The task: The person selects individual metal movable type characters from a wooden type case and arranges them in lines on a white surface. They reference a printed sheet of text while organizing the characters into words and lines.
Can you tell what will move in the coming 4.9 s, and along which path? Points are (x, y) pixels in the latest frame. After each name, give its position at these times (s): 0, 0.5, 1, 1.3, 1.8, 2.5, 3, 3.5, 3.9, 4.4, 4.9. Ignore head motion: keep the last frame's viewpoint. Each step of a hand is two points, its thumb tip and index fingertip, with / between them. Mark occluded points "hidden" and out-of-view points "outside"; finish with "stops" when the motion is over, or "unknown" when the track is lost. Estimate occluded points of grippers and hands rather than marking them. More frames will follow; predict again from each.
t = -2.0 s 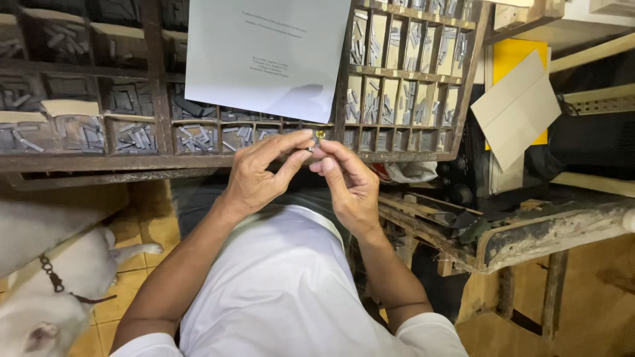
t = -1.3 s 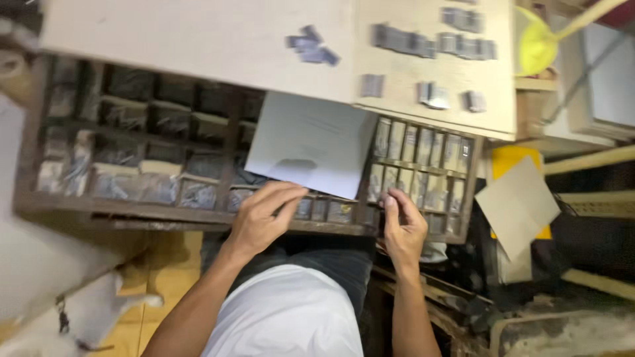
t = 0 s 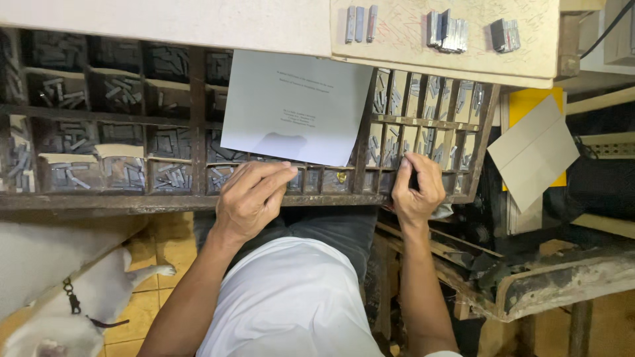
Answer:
small bunch of metal type characters: hidden hidden (294, 175) (286, 174) (326, 182) (393, 194) (384, 194) (362, 189) (344, 186) (322, 181) hidden
left hand: (283, 173)/(295, 175) (284, 170)/(293, 162) (288, 171)/(292, 166) (279, 170)/(285, 164) (291, 173)/(295, 167) (385, 191)/(400, 181) (378, 194)/(390, 175) (318, 185)/(327, 183) (323, 185)/(331, 183) (321, 183)/(328, 170) (327, 180)/(337, 172)
right hand: (407, 159)/(406, 154) (404, 156)/(403, 151) (489, 124)/(489, 115) (493, 91)/(492, 50) (477, 103)/(471, 100) (407, 187)/(408, 176) (400, 198)/(403, 177) (420, 166)/(422, 156) (413, 163)/(415, 155) (414, 165)/(416, 159) (419, 164)/(417, 158)

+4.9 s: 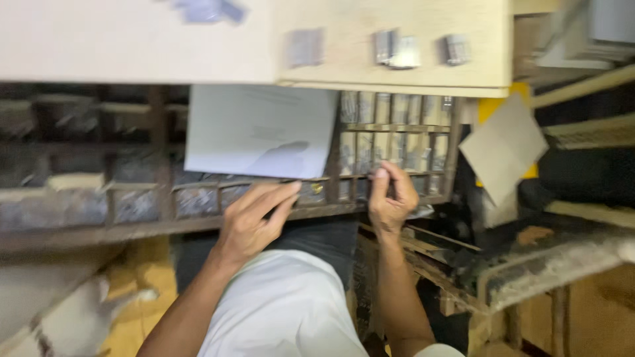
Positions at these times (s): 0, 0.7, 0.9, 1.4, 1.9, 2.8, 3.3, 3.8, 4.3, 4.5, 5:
thin metal type character: hidden hidden hidden (355, 158) (335, 188) hidden hidden hidden hidden hidden hidden
left hand: (291, 196)/(299, 188) (290, 199)/(296, 197) (286, 200)/(295, 200) (288, 203)/(297, 205) (309, 203)/(317, 192) (304, 209)/(314, 205) (301, 206)/(311, 203) (302, 201)/(311, 186) (301, 203)/(313, 190) (302, 206)/(317, 202) (307, 203)/(310, 199)
right hand: (384, 169)/(382, 163) (424, 78)/(418, 69) (412, 55)/(410, 43) (358, 160)/(362, 152) (345, 189)/(344, 184) (339, 196)/(331, 190) (349, 178)/(346, 172) (315, 195)/(314, 187) (313, 198)/(313, 189) (344, 189)/(344, 182) (407, 172)/(408, 166)

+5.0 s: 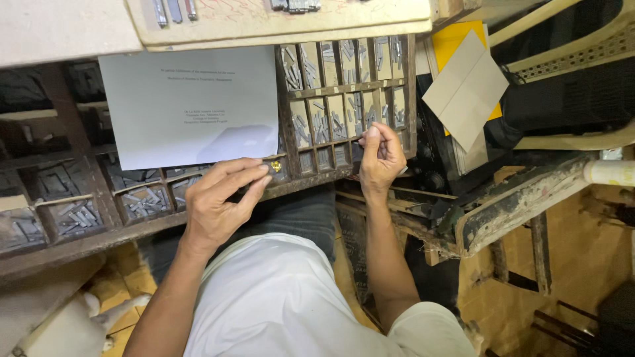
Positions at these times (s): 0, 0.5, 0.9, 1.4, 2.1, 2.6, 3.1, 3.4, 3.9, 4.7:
left hand: (267, 177)/(268, 171) (257, 175)/(251, 156) (259, 175)/(250, 155) (262, 179)/(263, 167) (252, 178)/(262, 176) (257, 179)/(266, 180) (254, 174)/(264, 174) (255, 176)/(263, 173) (254, 175)/(260, 172) (278, 178)/(282, 166)
right hand: (374, 128)/(374, 123) (373, 133)/(372, 127) (374, 131)/(374, 125) (380, 91)/(382, 82) (359, 14)/outside (364, 17)/outside (355, 22)/(364, 3) (364, 19)/(367, 7) (359, 36)/(355, 38) (322, 163)/(316, 158)

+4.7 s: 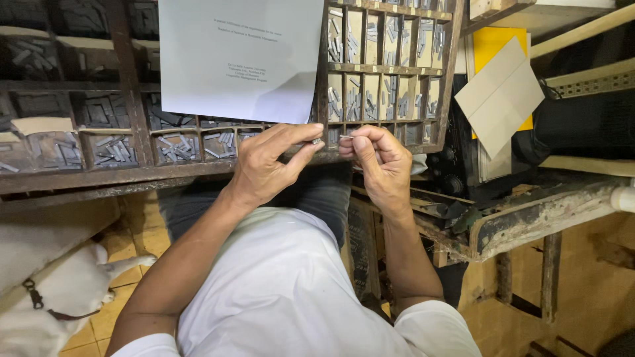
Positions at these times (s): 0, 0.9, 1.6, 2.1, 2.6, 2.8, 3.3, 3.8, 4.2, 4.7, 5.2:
small bunch of metal type characters: (317, 143) hidden hidden (349, 148) (341, 150) (338, 149) (335, 151) (335, 153) hidden hidden hidden
thin metal type character: hidden hidden (414, 115) (379, 141) hidden hidden hidden hidden hidden hidden hidden
left hand: (316, 141)/(323, 128) (289, 140)/(299, 136) (294, 136)/(301, 133) (346, 148)/(356, 135) (335, 150)/(343, 130) (334, 148)/(339, 128) (335, 151)/(338, 132) (334, 153)/(339, 131) (326, 148)/(346, 131) (308, 156)/(334, 135) (271, 164)/(293, 144)
right hand: (357, 137)/(352, 132) (416, 116)/(414, 107) (424, 112)/(422, 107) (389, 143)/(387, 137) (354, 150)/(346, 149) (353, 152)/(344, 149) (344, 152)/(341, 149) (345, 152)/(341, 152) (333, 155)/(342, 142) (330, 153)/(329, 153) (290, 168)/(285, 166)

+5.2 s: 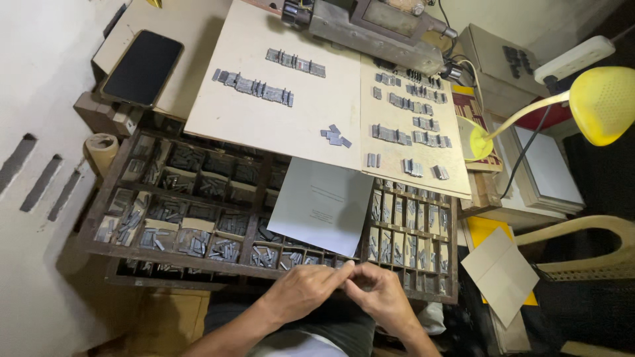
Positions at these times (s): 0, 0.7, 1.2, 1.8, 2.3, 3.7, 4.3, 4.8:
small bunch of metal type characters: hidden hidden hidden (313, 101) (315, 103) hidden (290, 97) (289, 97)
flat gray metal spacer: (335, 141) (335, 141) (335, 141) (337, 141) (338, 142) (314, 102) hidden hidden
left hand: (329, 278)/(350, 265) (302, 279)/(321, 270) (310, 267)/(321, 239) (288, 244)/(295, 227) (289, 245)/(300, 231) (284, 244)/(295, 231) (171, 138)/(172, 123) (208, 87)/(217, 72)
right hand: (344, 283)/(340, 281) (314, 276)/(317, 287) (335, 265)/(333, 263) (322, 107)/(319, 109) (347, 144)/(344, 144) (316, 103)/(315, 99) (297, 111)/(293, 92) (289, 105)/(290, 98)

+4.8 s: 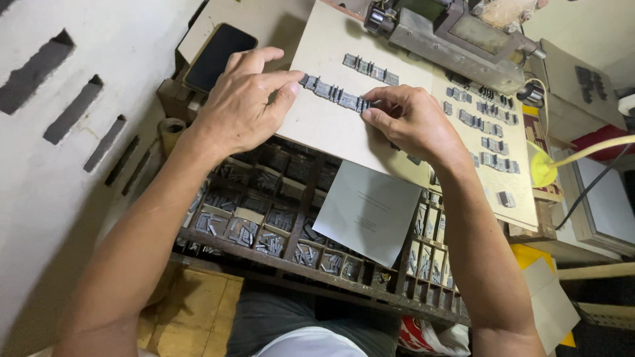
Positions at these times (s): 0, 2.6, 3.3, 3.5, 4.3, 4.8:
left hand: (293, 89)/(298, 74) (194, 192)/(172, 199) (200, 193)/(192, 183) (207, 196)/(207, 181) (210, 192)/(209, 180) (204, 196)/(204, 181)
right hand: (365, 114)/(364, 106) (489, 284)/(478, 284) (482, 280)/(474, 280) stops

